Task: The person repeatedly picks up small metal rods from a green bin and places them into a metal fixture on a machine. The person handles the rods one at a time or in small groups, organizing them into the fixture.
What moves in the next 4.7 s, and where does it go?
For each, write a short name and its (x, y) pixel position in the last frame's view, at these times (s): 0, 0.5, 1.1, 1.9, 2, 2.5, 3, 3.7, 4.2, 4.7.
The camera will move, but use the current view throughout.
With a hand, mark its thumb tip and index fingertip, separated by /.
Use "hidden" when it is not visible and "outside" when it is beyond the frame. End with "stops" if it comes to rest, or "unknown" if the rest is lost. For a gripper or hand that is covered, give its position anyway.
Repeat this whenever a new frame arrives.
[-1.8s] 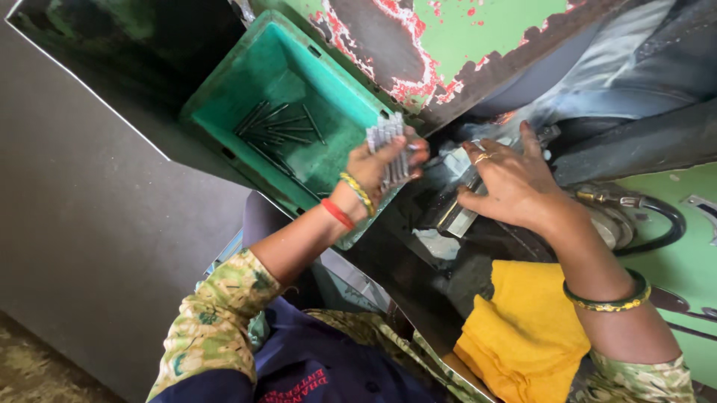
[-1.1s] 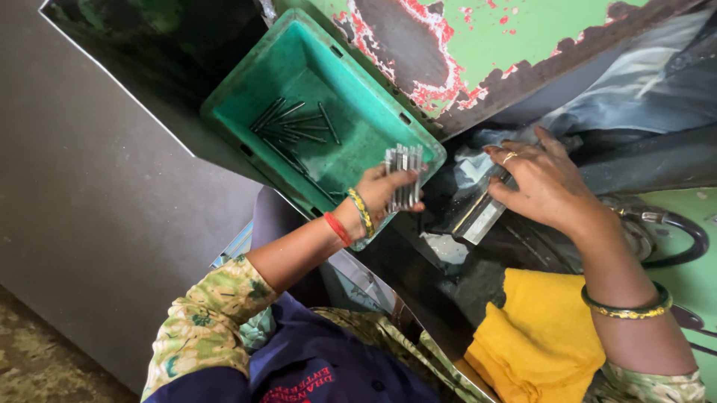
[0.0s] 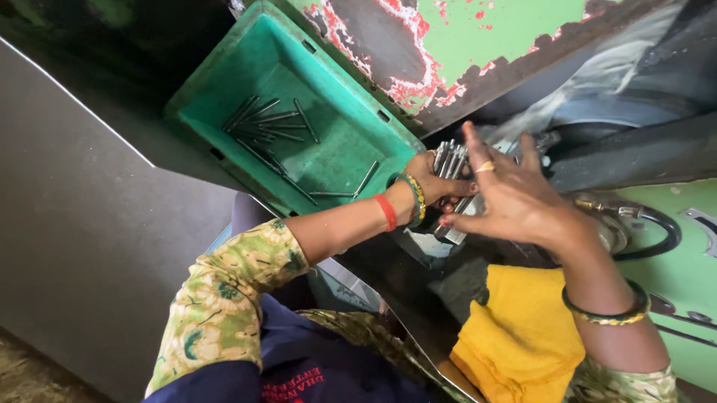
bunch of small metal rods: (448, 170) (425, 169) (425, 194) (441, 168) (447, 163) (356, 149) (375, 174) (442, 177) (437, 167) (425, 199)
left hand: (472, 186)/(459, 174) (435, 159)/(441, 160) (446, 200)/(441, 195) (469, 180)/(458, 168) (467, 174)/(456, 165) (367, 150)/(362, 131) (379, 172)/(386, 162) (466, 194)/(457, 177) (452, 165)/(453, 153) (439, 198)/(443, 193)
right hand: (452, 217)/(476, 118) (466, 191)/(483, 124) (475, 173)/(477, 126) (445, 211)/(469, 117) (450, 211)/(474, 118) (467, 188)/(484, 122) (472, 176)/(479, 121) (477, 166)/(478, 112) (459, 204)/(485, 120) (467, 187)/(482, 122)

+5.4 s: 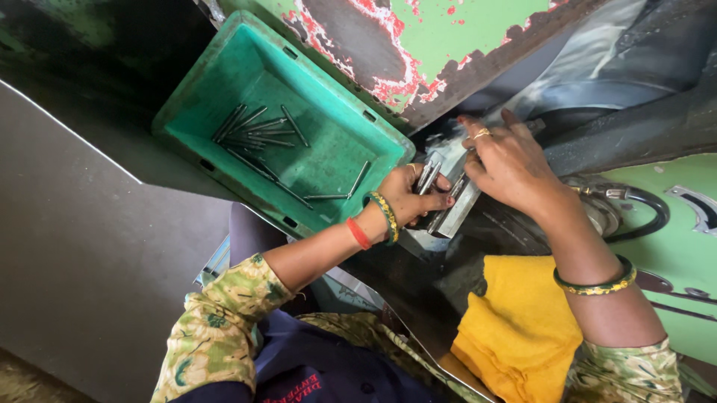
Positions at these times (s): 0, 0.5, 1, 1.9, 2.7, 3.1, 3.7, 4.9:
bunch of small metal rods: (426, 186) (432, 166) (422, 171) (410, 186) (438, 171) (435, 181) (432, 197) hidden
left hand: (452, 202)/(445, 190) (455, 178)/(450, 164) (431, 159)/(441, 164) (430, 197)/(427, 183) (448, 186)/(447, 176) (428, 162)/(441, 153) (444, 200)/(439, 181) (434, 194)/(445, 161)
right hand: (470, 159)/(464, 118) (442, 202)/(453, 118) (450, 188)/(465, 106) (469, 161)/(469, 108) (450, 206)/(455, 120) (454, 182)/(465, 117) (466, 166)/(462, 121) (451, 204)/(452, 145)

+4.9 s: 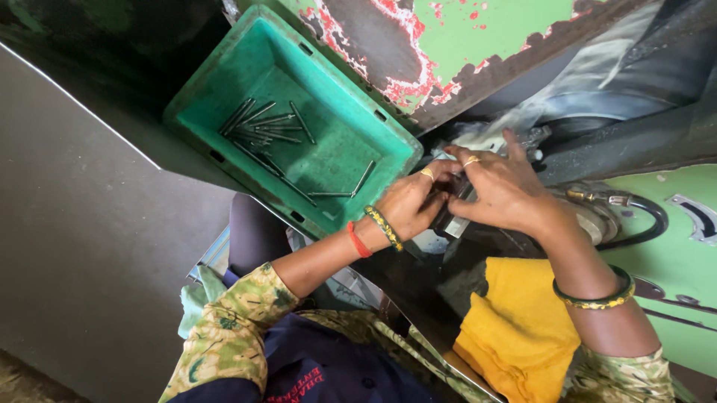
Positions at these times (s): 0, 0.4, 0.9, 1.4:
left hand: (441, 197)/(453, 165) (398, 165)/(401, 141) (333, 113)/(333, 84) (313, 153)/(311, 127)
right hand: (456, 208)/(459, 151) (466, 180)/(465, 149) (481, 166)/(469, 151) (473, 180)/(466, 168)

